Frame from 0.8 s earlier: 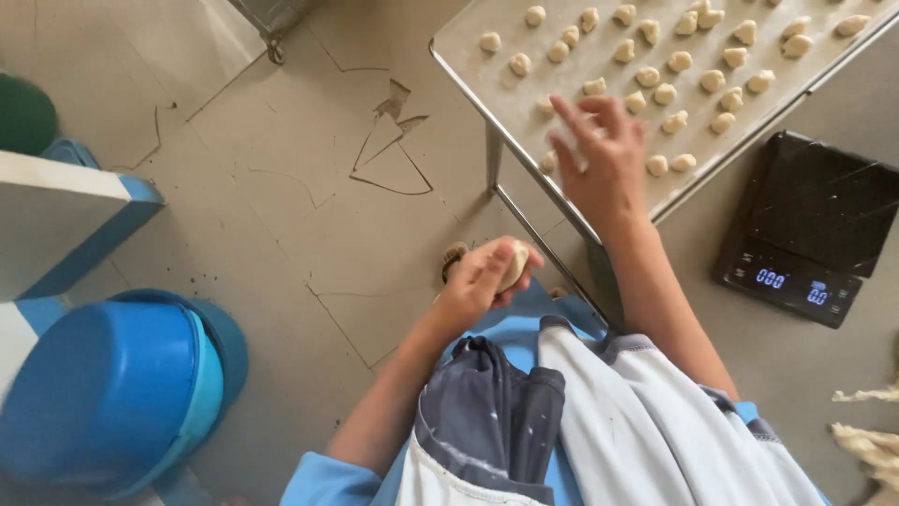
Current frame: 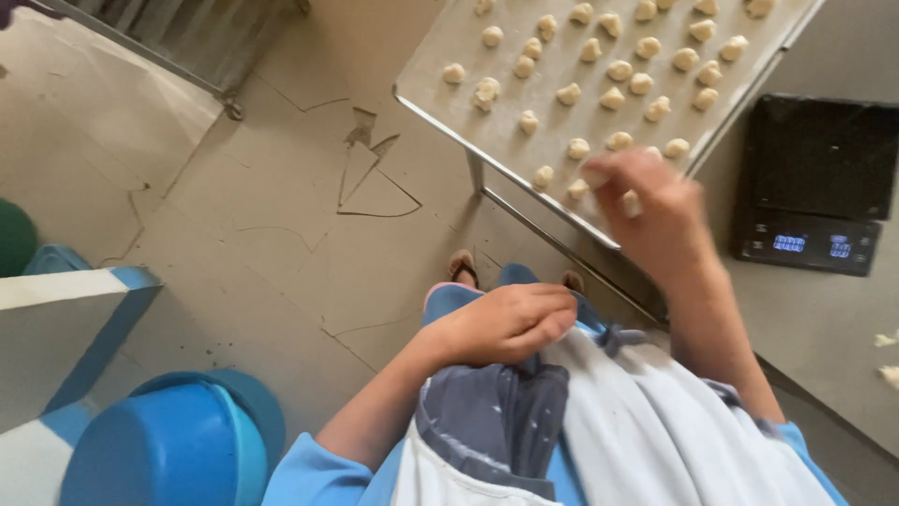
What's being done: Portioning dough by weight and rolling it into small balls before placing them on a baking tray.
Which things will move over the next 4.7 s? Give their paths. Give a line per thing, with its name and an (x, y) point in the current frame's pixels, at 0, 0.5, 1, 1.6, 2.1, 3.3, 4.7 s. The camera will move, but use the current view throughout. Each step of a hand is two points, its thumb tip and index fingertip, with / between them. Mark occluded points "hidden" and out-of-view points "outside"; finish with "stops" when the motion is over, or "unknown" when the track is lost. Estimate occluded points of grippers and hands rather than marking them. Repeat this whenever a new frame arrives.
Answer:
hand-sized lump of dough: hidden hidden (531, 278) (480, 277) (428, 242) (605, 304) (385, 184)
small dough ball: (596, 176) (830, 182) (817, 181) (489, 153) stops
left hand: (552, 313)/(555, 317) (430, 209)/(460, 273) (509, 279)/(527, 266) (467, 263)/(489, 253) (414, 215)/(427, 249) (592, 305)/(596, 313) (325, 131)/(293, 53)
right hand: (597, 198)/(599, 184) outside (824, 185)/(826, 167) (495, 125)/(484, 107) outside (624, 310)/(600, 293) (434, 236)/(406, 132)

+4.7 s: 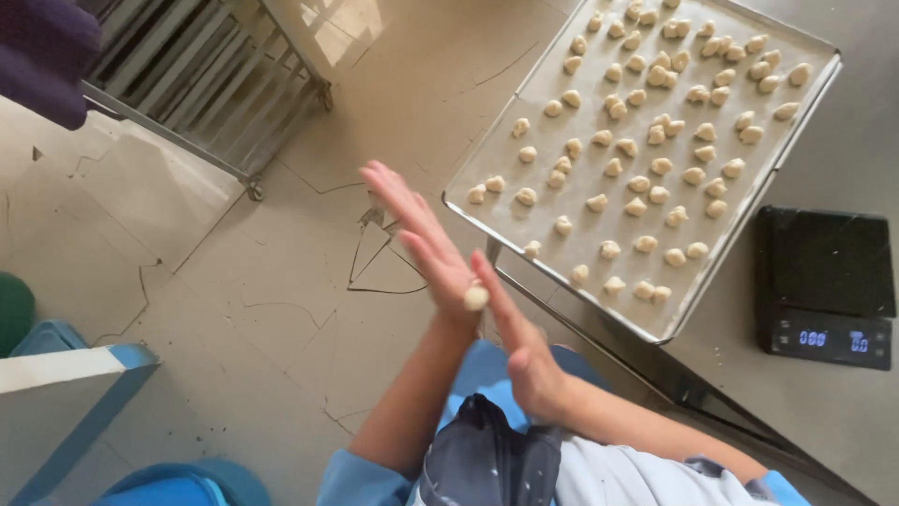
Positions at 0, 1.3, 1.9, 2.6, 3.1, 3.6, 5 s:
hand-sized lump of dough: (476, 297) hidden (491, 173) (539, 192) (533, 187) (536, 184) (486, 180)
left hand: (427, 252)/(392, 182) (512, 190)/(510, 219) (502, 184)/(507, 194) (542, 210)/(561, 210) (534, 175)/(530, 198) (541, 228)/(548, 185) (475, 160)/(471, 211)
right hand: (533, 349)/(491, 250) (535, 176)/(528, 160) (511, 192)/(509, 158) (666, 106)/(701, 98) (521, 200)/(520, 165) (673, 114)/(689, 96) (649, 125)/(633, 101)

